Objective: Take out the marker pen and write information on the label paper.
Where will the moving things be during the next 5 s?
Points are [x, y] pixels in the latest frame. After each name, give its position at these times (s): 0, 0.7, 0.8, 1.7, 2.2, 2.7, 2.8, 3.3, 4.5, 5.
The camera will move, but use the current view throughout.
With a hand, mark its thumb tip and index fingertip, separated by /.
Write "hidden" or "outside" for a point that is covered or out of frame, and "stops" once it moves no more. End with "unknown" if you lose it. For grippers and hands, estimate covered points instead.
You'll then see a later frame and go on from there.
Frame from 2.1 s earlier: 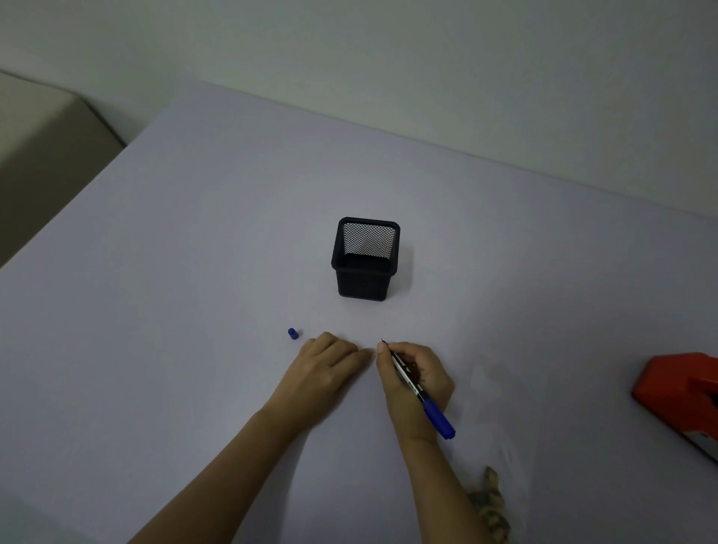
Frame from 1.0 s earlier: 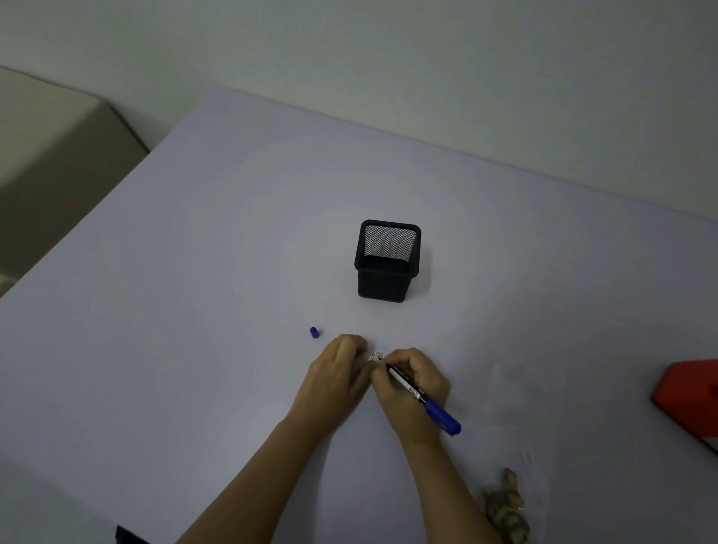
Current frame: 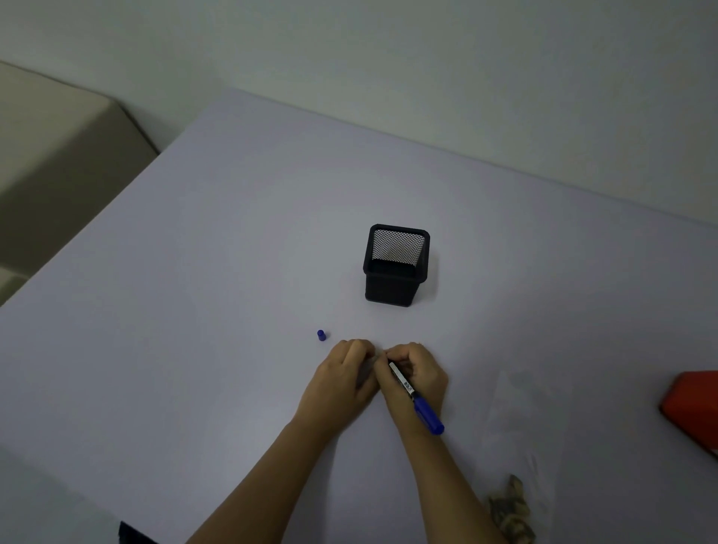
blue marker pen: [412, 393] [427, 385] [427, 385] [423, 385] [422, 386] [422, 384] [422, 385] [427, 384] [424, 386] [422, 389]

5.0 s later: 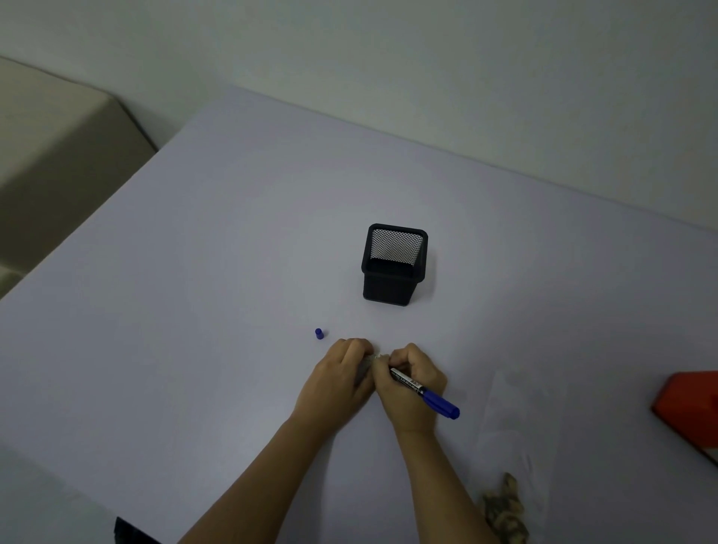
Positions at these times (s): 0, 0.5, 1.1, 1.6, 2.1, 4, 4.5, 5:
blue marker pen: [418, 388] [420, 385] [422, 386] [425, 387] [425, 387] hidden [497, 398] [513, 420]
left hand: [378, 365]/[371, 354] [378, 365]/[371, 354] [379, 366]/[376, 349] [379, 367]/[375, 349] [381, 367]/[375, 349] [377, 364]/[375, 347] [367, 363]/[372, 341] [324, 336]/[320, 312]

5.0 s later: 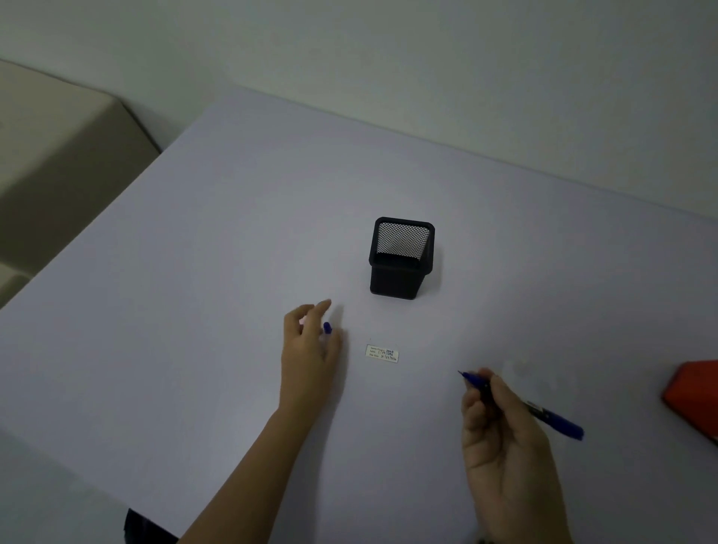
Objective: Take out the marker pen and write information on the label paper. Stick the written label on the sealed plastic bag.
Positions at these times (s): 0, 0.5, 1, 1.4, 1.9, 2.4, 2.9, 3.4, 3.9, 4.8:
blue marker pen: [525, 406] [504, 378] [502, 383] [504, 384] [508, 358] [513, 268] [423, 232] [413, 231] [421, 237] [421, 237]
small blue pen cap: [326, 328] [401, 343] [415, 353] [432, 360] [436, 338] [441, 255] [394, 250] [384, 253] hidden hidden
left hand: [332, 330]/[328, 307] [383, 338]/[394, 330] [400, 346]/[408, 337] [415, 349]/[420, 342] [419, 326]/[427, 322] [397, 272]/[350, 204] [399, 276]/[385, 212] [399, 277]/[384, 212] [396, 284]/[379, 208] [368, 355]/[366, 346]
right hand: [494, 380]/[482, 378] [485, 384]/[451, 357] [481, 384]/[447, 355] [509, 365]/[462, 351] [480, 325]/[469, 335] [524, 249]/[492, 253] [427, 218]/[428, 226] [422, 213]/[430, 222] [425, 248]/[456, 223] [393, 356]/[394, 342]

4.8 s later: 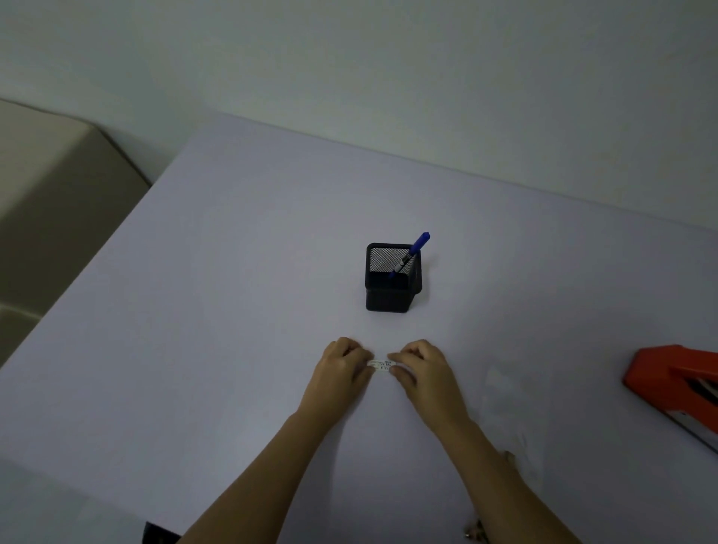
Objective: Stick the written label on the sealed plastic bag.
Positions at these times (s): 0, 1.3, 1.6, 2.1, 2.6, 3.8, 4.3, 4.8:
small written label sticker: [380, 365] [657, 439] [671, 448] [670, 450] [684, 480] [336, 375] [347, 364] [478, 394]
white label backing paper: hidden [627, 423] [639, 431] [639, 431] hidden [380, 363] [366, 368] [366, 368]
left hand: [369, 366]/[367, 358] [611, 428]/[641, 430] [619, 434]/[643, 428] [614, 429]/[639, 425] [659, 467]/[642, 454] [316, 380]/[325, 390] [333, 367]/[343, 373] [460, 384]/[473, 392]
right hand: [392, 366]/[391, 352] [639, 421]/[624, 407] [650, 428]/[637, 404] [653, 423]/[649, 386] [643, 445]/[650, 392] [393, 363]/[387, 354] [418, 354]/[410, 349] [481, 416]/[474, 380]

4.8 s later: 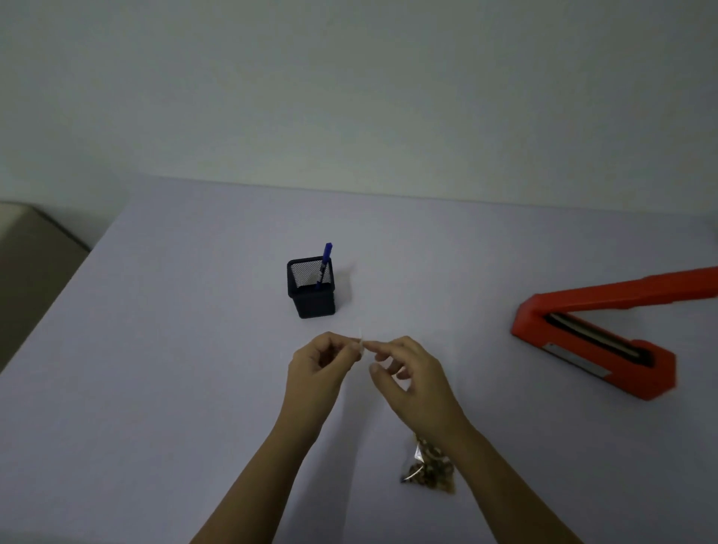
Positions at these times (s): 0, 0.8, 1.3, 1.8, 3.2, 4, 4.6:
small written label sticker: [361, 345] [444, 373] [435, 380] [435, 385] stops
left hand: [351, 343]/[362, 347] [425, 365]/[430, 368] [419, 376]/[422, 379] [422, 380]/[423, 381] [414, 404]/[419, 389] [408, 396]/[412, 382] [413, 402]/[420, 384]
right hand: [370, 364]/[362, 339] [454, 377]/[446, 373] [445, 382]/[448, 381] [443, 385]/[446, 386] [454, 419]/[441, 390] [452, 403]/[445, 383] [451, 408]/[439, 385]

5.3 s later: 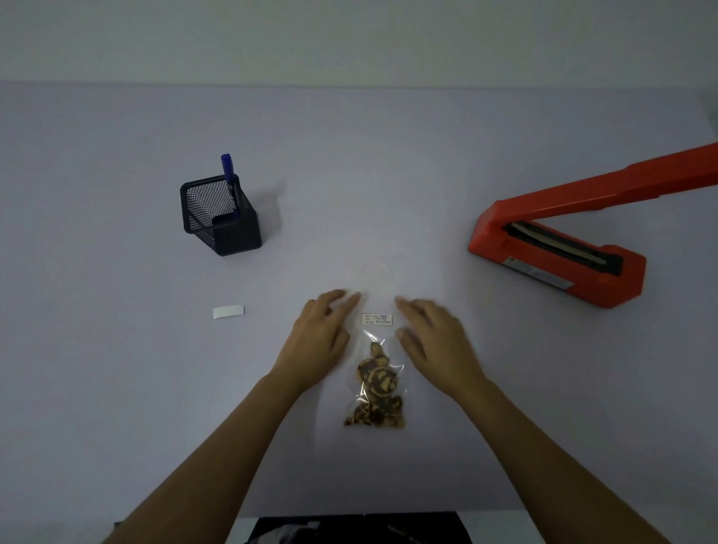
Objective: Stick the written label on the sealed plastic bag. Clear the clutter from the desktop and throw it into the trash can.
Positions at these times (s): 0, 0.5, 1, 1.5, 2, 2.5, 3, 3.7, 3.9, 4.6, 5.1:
blue marker pen: [232, 186] [232, 186] [232, 186] [232, 186] [232, 186] [232, 186] [232, 186] [298, 75] [302, 80] stops
black mesh pen holder: [222, 215] [222, 215] [222, 215] [222, 215] [222, 215] [222, 215] [222, 215] [291, 79] [297, 83] stops
small written label sticker: [377, 319] [373, 316] [380, 145] [376, 116] [375, 122] stops
clear plastic bag of dried herbs: [376, 351] [374, 348] [378, 182] [373, 148] [375, 155] [382, 154] stops
left hand: [338, 321]/[345, 295] [364, 350]/[346, 339] [363, 177]/[352, 170] [359, 139]/[347, 135] [358, 142]/[342, 141] [238, 80]/[226, 54] [262, 226]/[176, 206] [322, 84]/[279, 78] [325, 87]/[282, 78] [321, 94]/[278, 83] [321, 95]/[269, 75]
right hand: [407, 325]/[407, 298] [384, 368]/[399, 347] [386, 187]/[404, 172] [380, 148]/[398, 142] [382, 148]/[402, 145] [313, 140]/[320, 118] [291, 226]/[308, 195] [309, 228]/[312, 199] stops

